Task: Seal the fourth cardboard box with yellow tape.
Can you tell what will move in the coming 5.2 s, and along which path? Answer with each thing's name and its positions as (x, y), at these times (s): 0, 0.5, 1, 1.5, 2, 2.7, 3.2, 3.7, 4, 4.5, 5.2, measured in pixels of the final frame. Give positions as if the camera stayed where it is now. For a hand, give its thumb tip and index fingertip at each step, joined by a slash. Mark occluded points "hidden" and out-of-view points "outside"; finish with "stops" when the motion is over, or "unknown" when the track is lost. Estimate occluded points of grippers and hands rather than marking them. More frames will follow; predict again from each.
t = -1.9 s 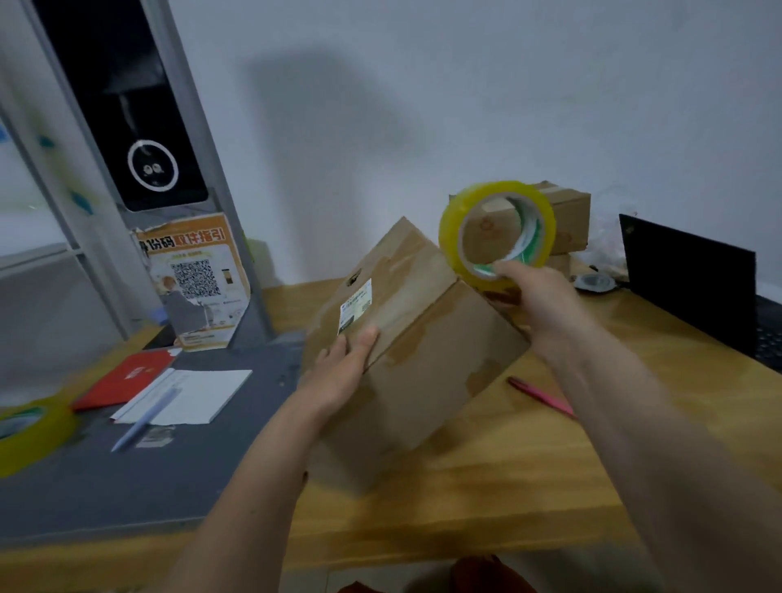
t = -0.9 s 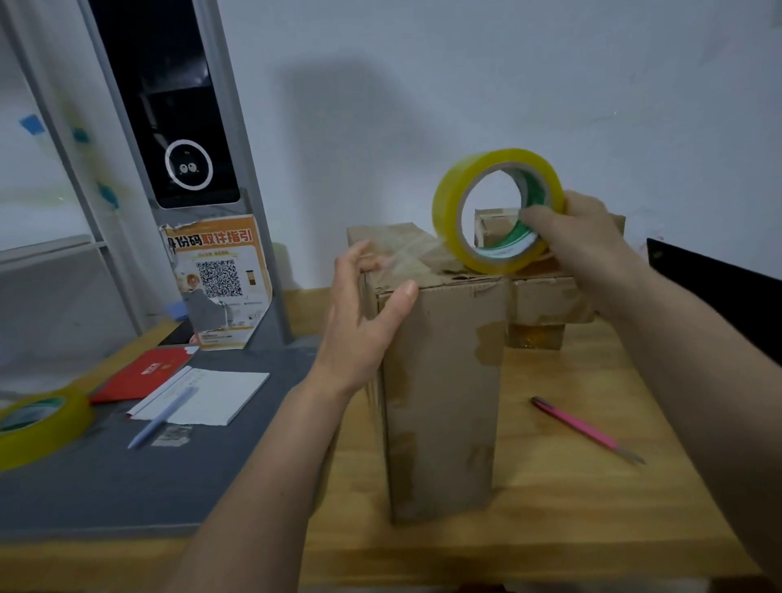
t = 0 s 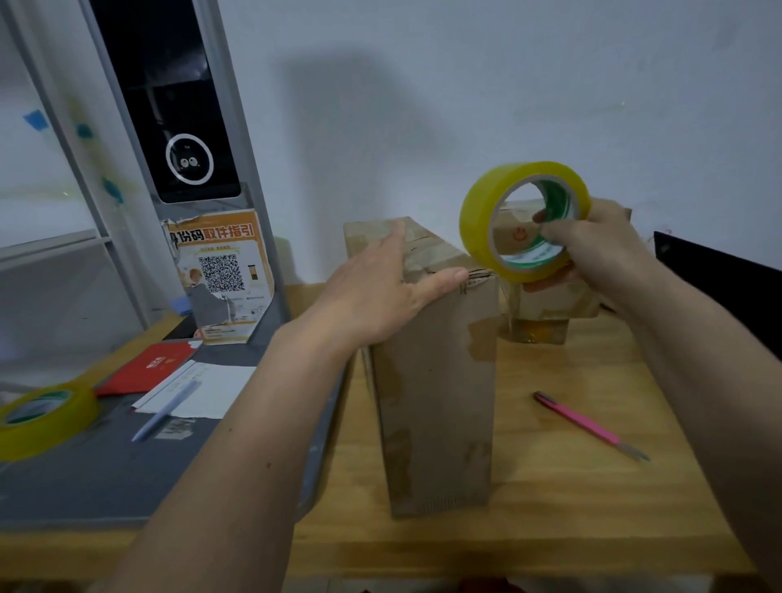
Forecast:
large flat cardboard box: (430, 367) (433, 370) (434, 371) (443, 361) (445, 396) (449, 418) (464, 420) (480, 414) (480, 414) (480, 414) (460, 410)
yellow tape roll: (525, 221) (539, 259) (552, 273) (534, 236) (387, 310) (430, 397) (473, 391) (512, 390) stops
pink utility knife: (589, 425) (589, 425) (589, 425) (589, 425) (589, 425) (589, 425) (589, 425) (589, 425) (626, 445) (594, 413) (536, 354)
left hand: (470, 270)/(412, 233) (461, 262)/(459, 253) (492, 292)/(464, 231) (466, 306)/(376, 226) (403, 370)/(350, 321) (388, 433)/(372, 393) (455, 434)/(388, 354) (545, 389)/(539, 331) (559, 445)/(565, 398) (472, 363)/(470, 327) (384, 384)/(352, 360)
right hand: (542, 224)/(533, 213) (541, 270)/(533, 259) (521, 287)/(505, 284) (493, 261)/(451, 277) (402, 310)/(399, 335) (463, 350)/(460, 347) (485, 359)/(483, 350) (610, 354)/(599, 353) (595, 434)/(596, 424) (606, 424)/(602, 437) (551, 353)/(548, 344)

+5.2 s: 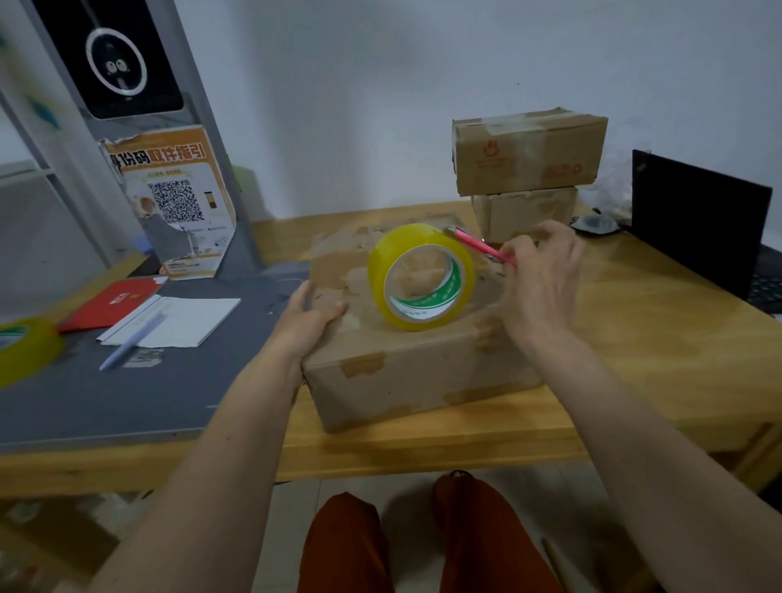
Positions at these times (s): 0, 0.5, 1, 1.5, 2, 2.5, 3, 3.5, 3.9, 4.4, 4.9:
large flat cardboard box: (422, 325) (433, 320) (448, 316) stops
yellow tape roll: (422, 276) (422, 276) (422, 276) (464, 271) (462, 273) (455, 262) (471, 260) (461, 250) (456, 245) (473, 241) (462, 226)
pink utility knife: (479, 245) (518, 220) (542, 206) (558, 164) (477, 357) (477, 374) (481, 367) (490, 360) (488, 359) (512, 359) (526, 330)
left hand: (346, 301)/(315, 281) (371, 307)/(340, 278) (420, 293)/(415, 248) (437, 316)/(428, 286) (460, 299)/(450, 283) (463, 295)/(447, 271) (484, 294)/(475, 259) (469, 279)/(471, 260) (470, 278)/(466, 258) (471, 268)/(473, 256) (463, 255)/(460, 247)
right hand: (510, 265)/(508, 256) (532, 238)/(528, 235) (528, 233)/(527, 227) (508, 219)/(521, 180) (436, 344)/(429, 335) (453, 357)/(443, 333) (449, 337)/(443, 321) (453, 330)/(449, 319) (461, 338)/(449, 318) (468, 325)/(460, 317) (484, 313)/(472, 303)

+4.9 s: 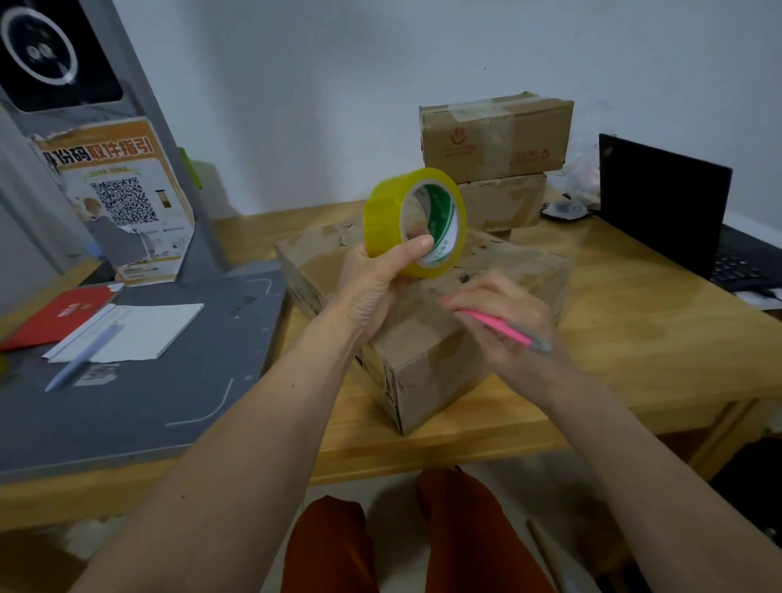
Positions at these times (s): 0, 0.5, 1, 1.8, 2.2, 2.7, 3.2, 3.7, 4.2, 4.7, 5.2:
large flat cardboard box: (424, 312) (424, 312) (424, 312) (432, 304) (433, 305) (431, 312) (425, 321) (427, 313) (407, 309) (423, 334) (426, 330)
yellow tape roll: (415, 224) (433, 217) (454, 201) (329, 205) (290, 221) (280, 227) (413, 250) (417, 238) (440, 216) (427, 233) (399, 220)
pink utility knife: (497, 326) (536, 309) (567, 340) (562, 335) (562, 335) (562, 335) (562, 335) (562, 335) hidden hidden hidden
left hand: (431, 249)/(428, 241) (455, 242)/(447, 233) (477, 224)/(468, 220) (353, 214)/(340, 214) (314, 229)/(304, 229) (302, 240)/(303, 239) (356, 233)/(376, 236) (293, 246)/(250, 241) (272, 233)/(252, 250) (281, 332)/(237, 336) (354, 280)/(372, 274)
right hand: (454, 310)/(442, 300) (513, 286)/(501, 265) (576, 347)/(572, 332) (352, 352)/(371, 304) (368, 357)/(377, 293) (412, 373)/(384, 309) (399, 265)/(402, 255) (398, 259)/(396, 250) (410, 236)/(408, 233) (424, 248)/(414, 242) (391, 226)/(376, 239)

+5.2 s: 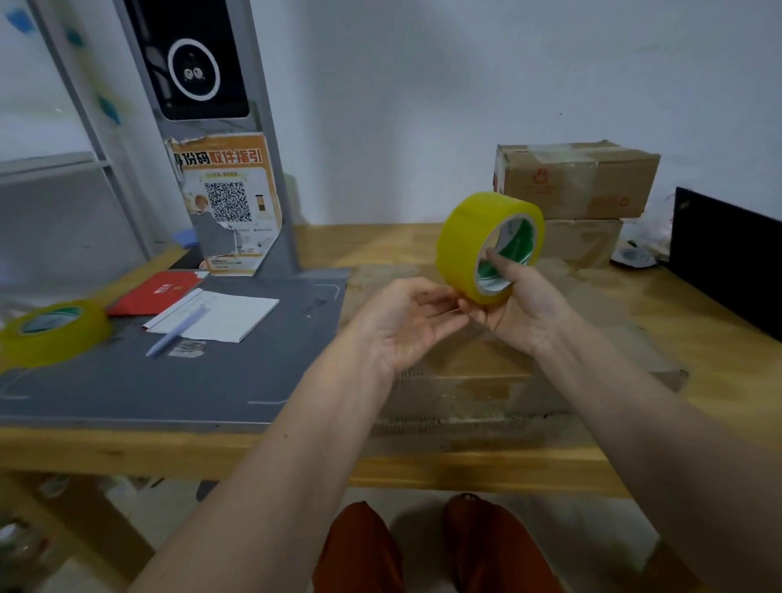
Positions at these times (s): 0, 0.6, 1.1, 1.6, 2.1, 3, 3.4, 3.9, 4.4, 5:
yellow tape roll: (490, 248) (481, 253) (470, 263) (466, 249) (458, 253) (466, 258) stops
left hand: (448, 297)/(462, 294) (446, 297)/(455, 289) (463, 243)/(461, 251) (496, 287)/(449, 217) (493, 293)/(473, 272) (484, 302)/(478, 272) (483, 307)/(473, 277) (486, 308)/(472, 279) (485, 306)/(471, 278) (485, 306)/(473, 292)
right hand: (482, 253)/(466, 263) (474, 255)/(470, 258) (464, 264)/(468, 238) (475, 221)/(459, 233) (500, 221)/(463, 241) (456, 257)/(452, 253) (463, 259)/(452, 260) (473, 259)/(456, 260) (477, 262)/(456, 260) (476, 275)/(456, 268)

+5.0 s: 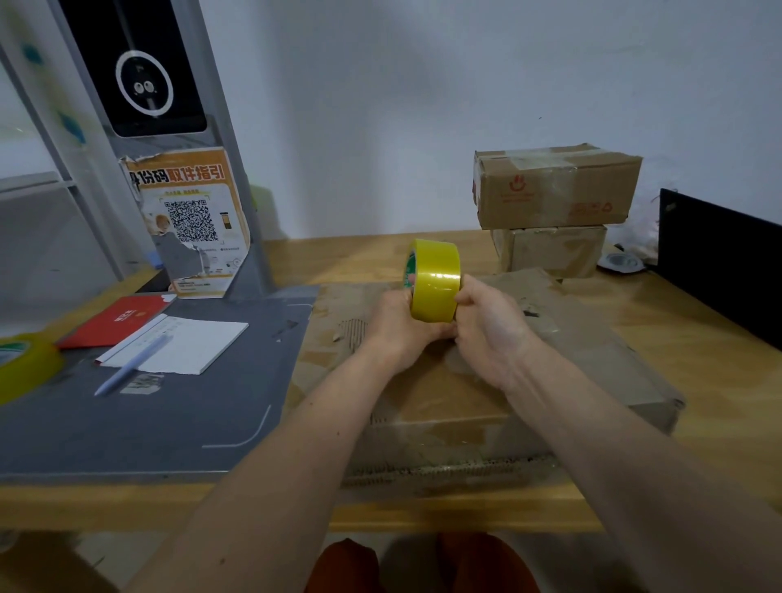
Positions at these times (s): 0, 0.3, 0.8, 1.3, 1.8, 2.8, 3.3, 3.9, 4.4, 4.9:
left hand: (459, 329)/(447, 312) (460, 325)/(446, 311) (459, 324)/(452, 317) (456, 324)/(446, 313) (460, 324)/(450, 312) (441, 273)/(452, 274) (424, 279)/(437, 272) (427, 286)/(439, 274) (426, 291)/(444, 287) (440, 306)/(441, 289)
right hand: (448, 294)/(428, 286) (447, 286)/(429, 283) (449, 293)/(430, 281) (449, 280)/(428, 278) (449, 295)/(432, 280) (433, 267)/(423, 269) (432, 278)/(419, 272) (432, 278)/(422, 270) (432, 277)/(425, 273) (423, 287)/(423, 278)

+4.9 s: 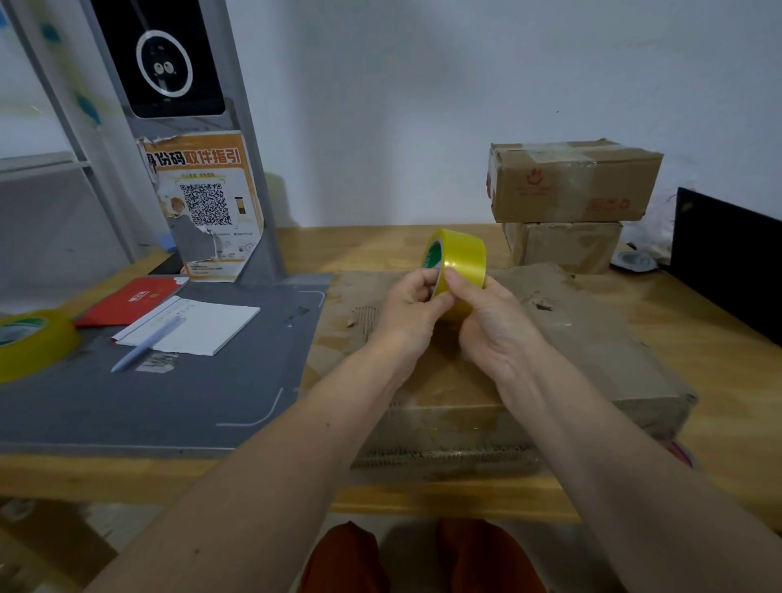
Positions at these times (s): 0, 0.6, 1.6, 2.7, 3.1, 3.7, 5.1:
yellow tape roll: (456, 273) (459, 274) (458, 274) (456, 275) (455, 275) (456, 275) (429, 261)
left hand: (456, 296)/(457, 279) (467, 296)/(472, 276) (466, 294)/(469, 273) (465, 293)/(470, 277) (464, 295)/(468, 275) (461, 298)/(461, 279) (446, 294)/(430, 291)
right hand: (440, 276)/(439, 267) (446, 300)/(439, 270) (439, 293)/(439, 269) (438, 297)/(438, 272) (438, 291)/(435, 273) (442, 294)/(435, 273) (438, 291)/(444, 295)

